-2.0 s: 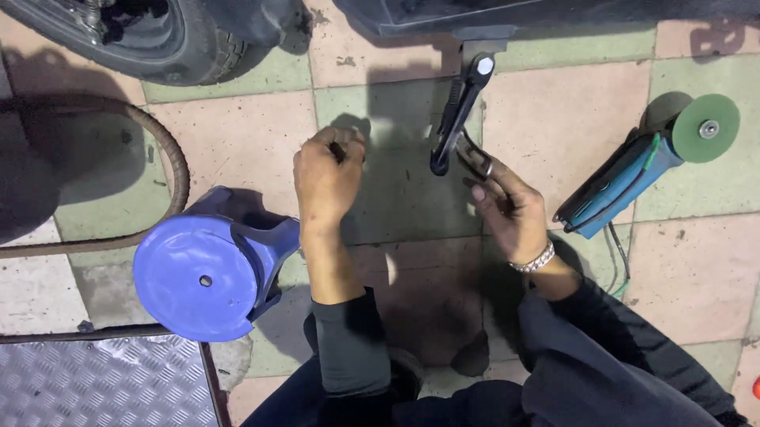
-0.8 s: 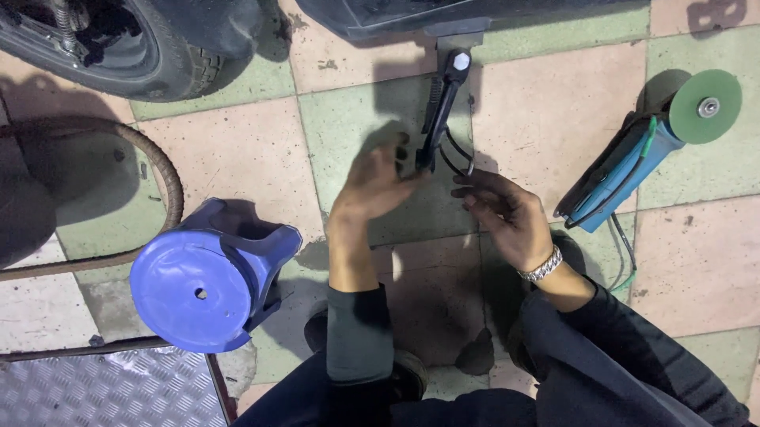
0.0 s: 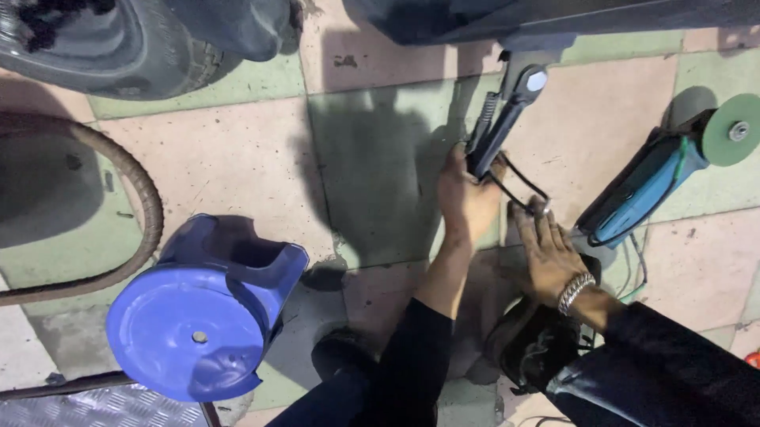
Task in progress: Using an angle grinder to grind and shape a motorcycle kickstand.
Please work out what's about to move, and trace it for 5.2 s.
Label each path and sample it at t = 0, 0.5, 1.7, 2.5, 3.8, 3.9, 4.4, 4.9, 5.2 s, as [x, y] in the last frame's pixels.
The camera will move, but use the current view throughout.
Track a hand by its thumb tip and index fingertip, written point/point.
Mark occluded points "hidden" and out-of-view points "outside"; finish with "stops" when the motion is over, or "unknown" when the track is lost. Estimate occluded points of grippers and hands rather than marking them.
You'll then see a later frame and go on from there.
black motorcycle kickstand: [503, 126] [511, 129] [527, 136] [522, 132] [535, 123] [514, 135] [510, 126] [516, 127] [517, 129]
left hand: [503, 162]/[472, 150] [500, 178]/[434, 131] [514, 156]/[491, 150] [506, 180]/[477, 143] [545, 156]/[513, 151] [466, 161]/[425, 137] [473, 167]/[453, 122] [505, 139]/[493, 149] [504, 134]/[493, 148]
right hand: [534, 268]/[522, 214] [488, 278]/[508, 204] [497, 278]/[509, 232] [492, 278]/[513, 224] [507, 280]/[514, 233] [482, 276]/[510, 206] [480, 267]/[508, 202] [484, 273]/[509, 201] [489, 268]/[508, 210]

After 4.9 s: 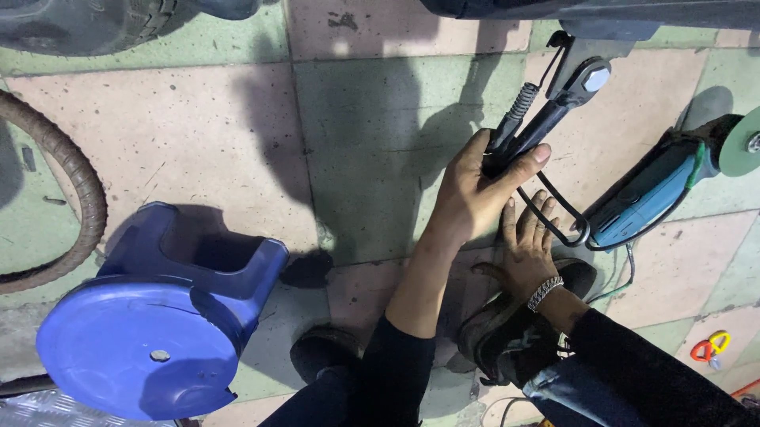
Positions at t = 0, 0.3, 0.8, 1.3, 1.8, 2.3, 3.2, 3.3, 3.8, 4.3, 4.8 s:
black motorcycle kickstand: [540, 127] [540, 128] [552, 128] [542, 127] [548, 123] [643, 64] [564, 53] [564, 53] [564, 53] hidden hidden
blue angle grinder with green disc: [667, 184] [667, 184] [667, 184] [667, 184] [667, 184] [667, 184] [678, 186] [689, 188] outside [598, 227] [588, 253]
left hand: [545, 153]/[519, 157] [540, 144]/[518, 154] [543, 145]/[518, 147] [538, 144]/[515, 149] [577, 133]/[558, 146] [684, 95]/[664, 67] [622, 227]/[631, 201] [630, 237]/[646, 209] [670, 364]/[729, 291] [573, 365]/[558, 276] [687, 302]/[602, 247]
right hand: [477, 273]/[512, 200] [481, 267]/[508, 208] [474, 258]/[504, 212] [502, 247]/[507, 210] [496, 255]/[508, 216] [569, 252]/[586, 236] [663, 196]/[660, 187] [688, 197]/[680, 192] [752, 247]/[716, 224] [566, 263]/[583, 223] [598, 276]/[595, 235]

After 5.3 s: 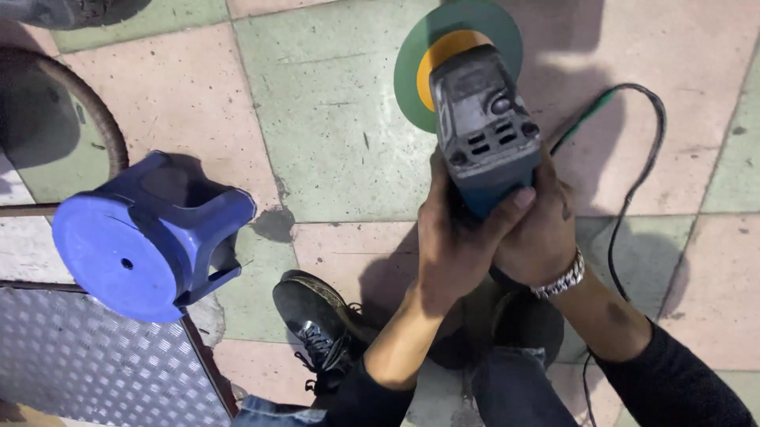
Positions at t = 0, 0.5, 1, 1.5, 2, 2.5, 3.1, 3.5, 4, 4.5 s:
blue angle grinder with green disc: [493, 166] [491, 161] [492, 156] stops
left hand: [531, 192]/[473, 134] [511, 181]/[471, 126] [510, 174]/[476, 129] [505, 174]/[474, 132] [503, 175]/[473, 133] [498, 178]/[463, 126] [503, 173]/[470, 135] [500, 172]/[464, 129] [505, 172]/[470, 121] [510, 174]/[471, 121]
right hand: [499, 190]/[533, 131] [498, 188]/[533, 120] [484, 191]/[526, 117] [477, 196]/[528, 111] [473, 189]/[521, 105] [482, 185]/[519, 109] [483, 184]/[517, 108] [494, 183]/[529, 117] [487, 185]/[509, 123] [492, 183]/[509, 120]

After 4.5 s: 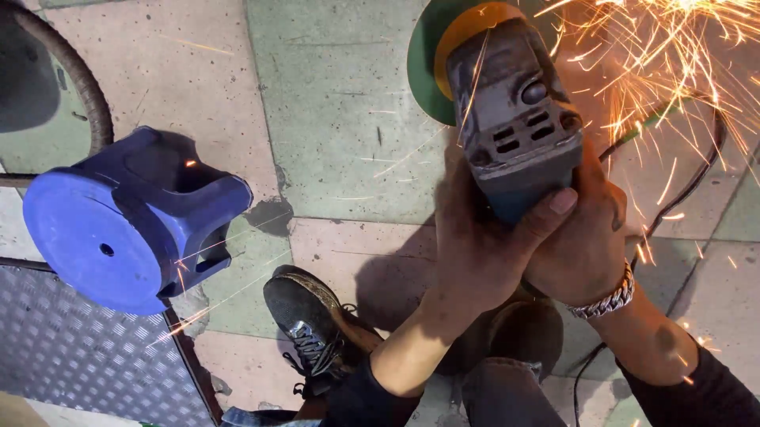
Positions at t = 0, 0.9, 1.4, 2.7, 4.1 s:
right hand: [523, 197]/[548, 131] [530, 195]/[576, 125] [521, 191]/[559, 122] [526, 191]/[561, 118] [530, 184]/[548, 118]

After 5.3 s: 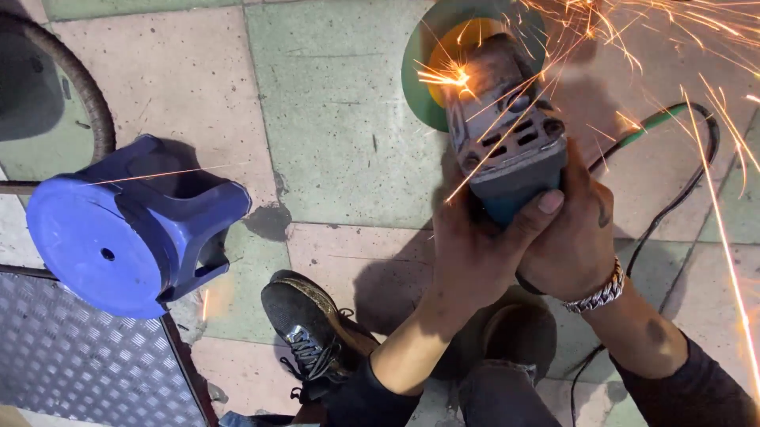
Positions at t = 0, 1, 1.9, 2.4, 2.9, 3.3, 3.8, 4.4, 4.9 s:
right hand: [521, 196]/[552, 131] [513, 200]/[549, 129] [517, 192]/[537, 138] [516, 198]/[539, 145] [526, 196]/[548, 130] [524, 189]/[541, 135] [529, 198]/[540, 160] [526, 209]/[556, 144] [521, 206]/[576, 134]

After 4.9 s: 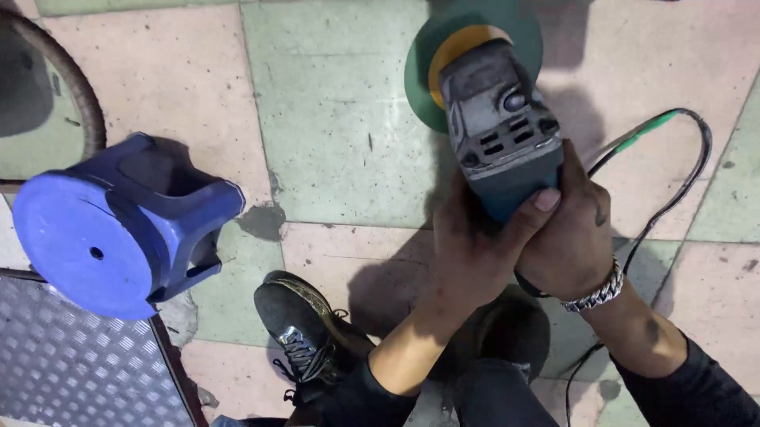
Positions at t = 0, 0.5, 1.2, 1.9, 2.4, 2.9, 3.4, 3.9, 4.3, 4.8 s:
right hand: [516, 204]/[568, 134] [517, 191]/[568, 125] [497, 203]/[535, 145] [504, 193]/[531, 155] [508, 193]/[531, 133] [521, 189]/[535, 152] [496, 198]/[536, 123] [515, 193]/[538, 135] [517, 196]/[561, 123] [513, 191]/[555, 125]

